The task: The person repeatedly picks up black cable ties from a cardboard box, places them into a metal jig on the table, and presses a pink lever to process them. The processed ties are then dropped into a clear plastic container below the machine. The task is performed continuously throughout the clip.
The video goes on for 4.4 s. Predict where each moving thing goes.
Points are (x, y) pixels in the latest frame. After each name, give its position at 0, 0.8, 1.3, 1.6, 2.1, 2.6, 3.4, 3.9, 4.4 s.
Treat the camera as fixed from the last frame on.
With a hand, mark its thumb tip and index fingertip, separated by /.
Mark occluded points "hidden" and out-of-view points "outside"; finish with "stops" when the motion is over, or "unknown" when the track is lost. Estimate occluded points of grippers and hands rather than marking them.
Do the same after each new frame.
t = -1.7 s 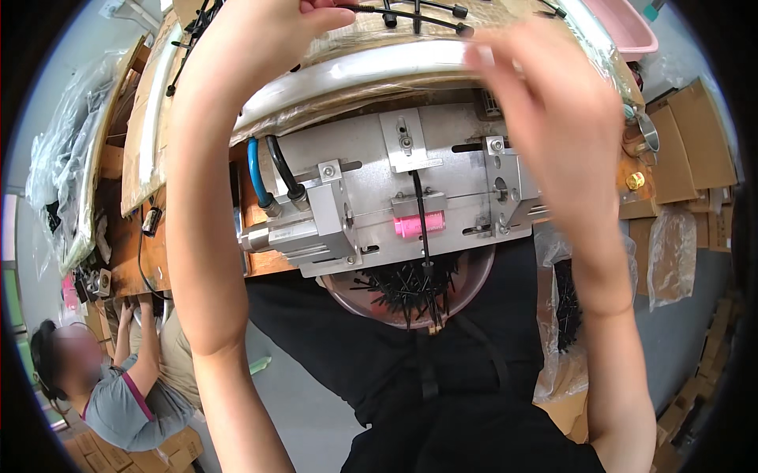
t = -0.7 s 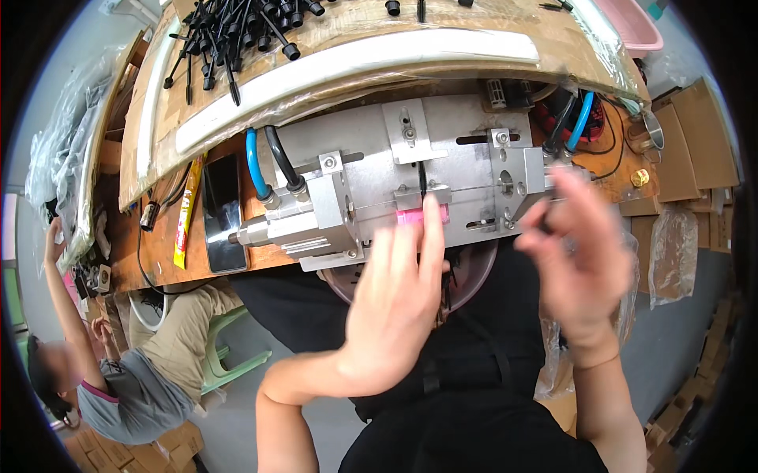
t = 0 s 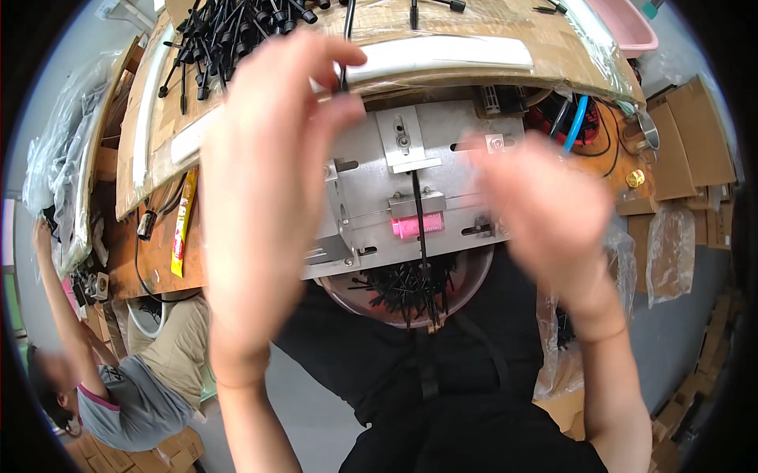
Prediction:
black plastic stick: (348, 33) (404, 173) (425, 236) hidden hidden hidden hidden hidden hidden
black plastic stick: hidden hidden (395, 1) outside (343, 99) (421, 203) hidden hidden hidden
black plastic stick: hidden hidden outside outside outside (626, 37) (427, 218) hidden hidden
black plastic stick: hidden hidden (421, 5) (421, 5) (421, 5) (421, 5) (384, 65) (424, 202) hidden
black plastic stick: hidden hidden hidden hidden outside outside outside (522, 3) (631, 63)
left hand: (333, 117)/(350, 48) (418, 221)/(431, 144) outside outside (359, 189)/(364, 151) (416, 279)/(427, 219) (399, 173)/(405, 118) (419, 279)/(426, 219) outside
right hand: (483, 180)/(472, 133) outside (545, 15)/(540, 7) (543, 3)/outside outside (633, 112)/(617, 67) (451, 247)/(442, 198) (534, 3)/outside (662, 100)/(621, 59)

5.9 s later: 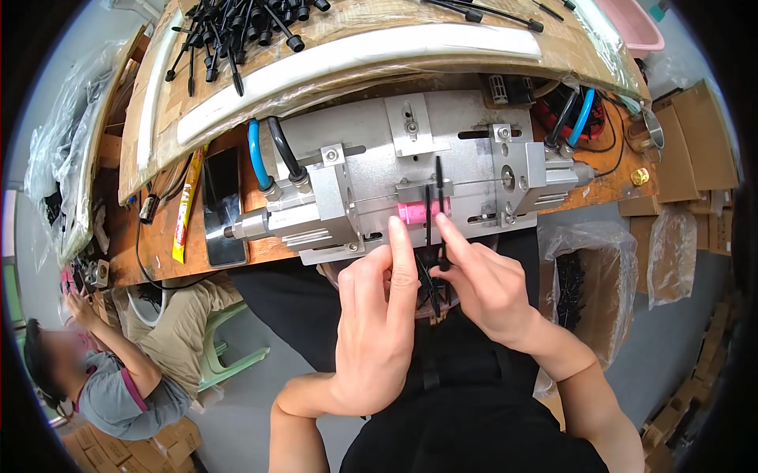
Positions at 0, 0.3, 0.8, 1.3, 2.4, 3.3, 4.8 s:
black plastic stick: (450, 7) (450, 7) (481, 18) (386, 165) hidden hidden hidden
black plastic stick: hidden hidden hidden outside (385, 8) (421, 212) hidden
black plastic stick: (497, 13) (497, 13) (497, 13) (497, 13) (497, 13) (492, 249) hidden
left hand: (398, 292)/(404, 220) (402, 286)/(407, 216) (472, 26)/(453, 8) (396, 258)/(396, 196) (408, 92)/(399, 62) (362, 32)/(362, 6) outside
right hand: (442, 265)/(442, 213) (432, 262)/(427, 207) outside outside (444, 259)/(430, 210) (495, 253)/(508, 220) outside

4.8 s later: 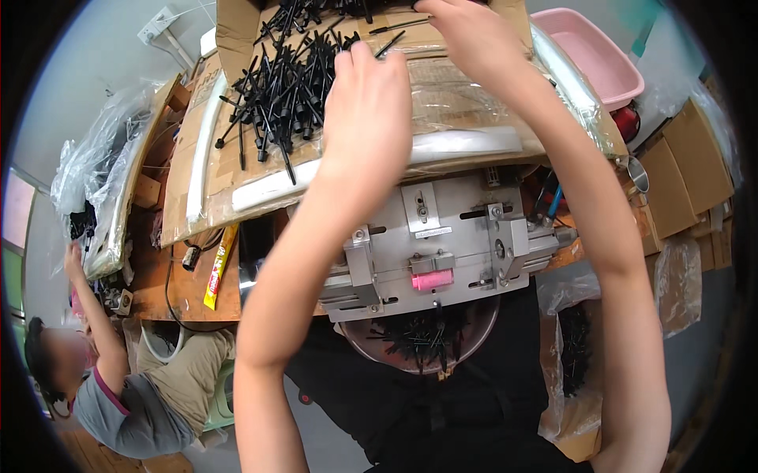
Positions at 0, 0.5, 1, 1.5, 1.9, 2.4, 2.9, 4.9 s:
black plastic stick: (386, 47) (379, 116) (435, 267) hidden hidden hidden hidden hidden
black plastic stick: (405, 24) (443, 61) (559, 113) (458, 275) (435, 271) hidden hidden hidden
black plastic stick: hidden (368, 140) (368, 140) (368, 140) (380, 181) (433, 264) hidden hidden
left hand: (399, 94)/(397, 75) (371, 141)/(375, 129) (428, 329)/(435, 280) (363, 212)/(392, 157) (375, 253)/(391, 222) (428, 327)/(435, 274) (511, 92)/(512, 86) (411, 297)/(411, 241)
right hand: (446, 28)/(435, 17) (481, 72)/(471, 59) (576, 144)/(559, 123) (453, 321)/(459, 278) (435, 323)/(437, 277) (490, 299)/(500, 260) (534, 70)/(540, 63) (485, 85)/(481, 79)

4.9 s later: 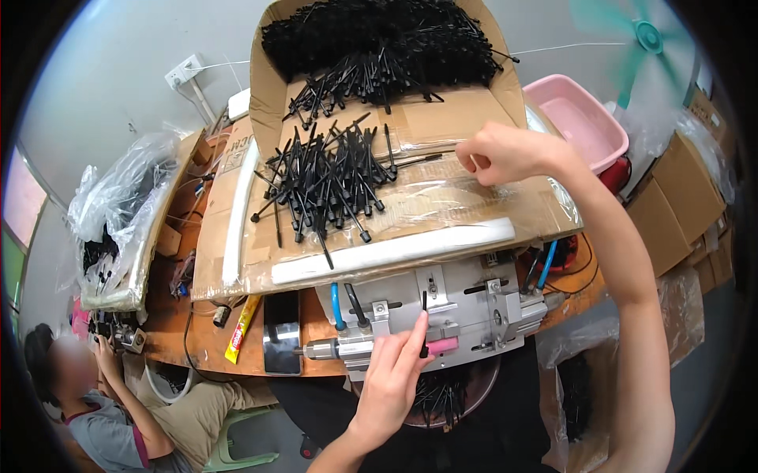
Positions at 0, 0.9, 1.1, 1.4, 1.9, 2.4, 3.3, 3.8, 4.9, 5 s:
black plastic stick: (424, 319) (464, 331) (471, 332) (479, 361) (439, 330) (439, 337) hidden hidden hidden hidden
bunch of black plastic sticks: (326, 177) (326, 177) (326, 177) (326, 177) (326, 177) (326, 177) (326, 177) (326, 177) (403, 148) (408, 151)
left hand: (424, 359)/(426, 314) (449, 370)/(465, 337) (455, 379)/(472, 341) (468, 414)/(478, 367) (442, 382)/(444, 337) (422, 400)/(421, 364) (365, 388)/(360, 378) (321, 318)/(328, 301) (424, 174)/(423, 158) (413, 181)/(411, 169)
right hand: (487, 173)/(484, 167) (485, 278)/(476, 275) (487, 286)/(482, 281) (489, 322)/(483, 315) (524, 305)/(513, 293) (539, 330)/(531, 313) (441, 390)/(435, 356) (440, 248)/(434, 229) (459, 182)/(444, 175) (460, 187)/(447, 181)

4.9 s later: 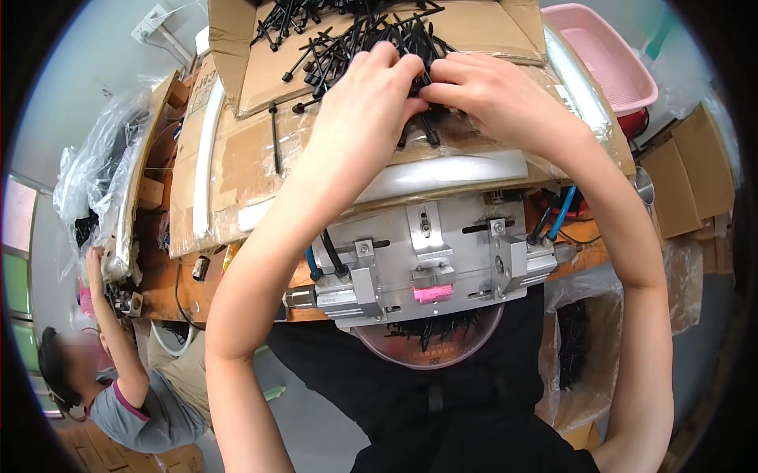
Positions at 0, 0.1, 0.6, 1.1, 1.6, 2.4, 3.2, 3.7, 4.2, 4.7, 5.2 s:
black plastic stick: hidden hidden hidden (433, 273) (434, 290) hidden hidden hidden hidden hidden hidden
black plastic stick: hidden hidden hidden (575, 122) (478, 311) (428, 296) hidden hidden hidden hidden hidden
black plastic stick: (275, 140) (275, 140) (275, 140) (275, 140) (275, 140) (273, 173) (436, 276) (431, 278) hidden hidden hidden
black plastic stick: hidden hidden hidden hidden hidden hidden (590, 136) (534, 239) (437, 283) hidden hidden
bunch of black plastic sticks: (385, 59) (392, 63) (355, 127) stops
left hand: (414, 91)/(413, 72) (402, 100)/(400, 85) (259, 10)/(269, 6) (436, 328)/(437, 285) (393, 322)/(407, 268) (244, 212)/(254, 191) (426, 333)/(439, 287) (427, 336)/(432, 285) (394, 140)/(395, 125) (410, 336)/(422, 287) (427, 331)/(436, 282)
right hand: (460, 103)/(442, 93) (461, 108)/(444, 100) outside (621, 149)/(588, 114) (473, 320)/(478, 289) (478, 253)/(454, 224) (604, 175)/(585, 137) (510, 301)/(520, 269) (445, 328)/(441, 293) (489, 133)/(469, 109) (529, 112)/(522, 102)

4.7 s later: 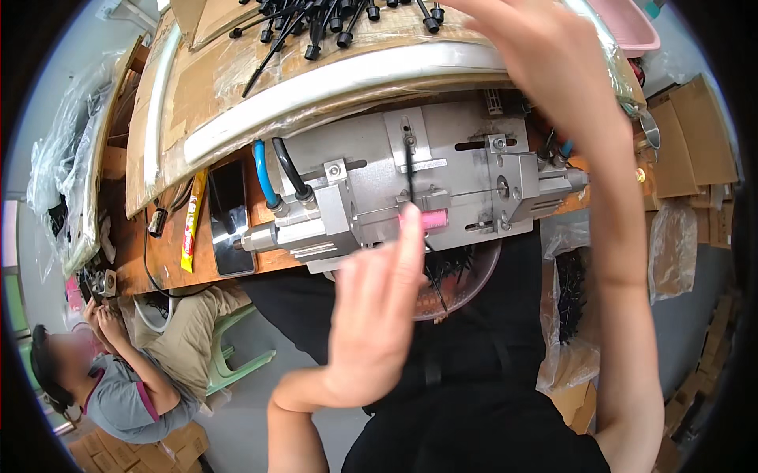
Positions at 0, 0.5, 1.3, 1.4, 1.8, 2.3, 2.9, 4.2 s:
black plastic stick: (410, 183) (420, 204) hidden hidden hidden hidden hidden hidden
black plastic stick: hidden hidden hidden (615, 5) (494, 228) (425, 213) hidden hidden
black plastic stick: hidden hidden hidden hidden hidden (366, 28) (429, 203) hidden
left hand: (396, 278)/(407, 209) (417, 274)/(425, 210) (421, 279)/(422, 222) (427, 277)/(426, 221) (419, 218)/(423, 159) (355, 82)/(357, 61) (422, 274)/(433, 213) (422, 275)/(427, 214)
right hand: (480, 29)/(455, 1) (528, 3)/outside outside (631, 22)/outside (487, 255)/(497, 209) (441, 258)/(434, 208) (543, 6)/outside (490, 253)/(505, 201)

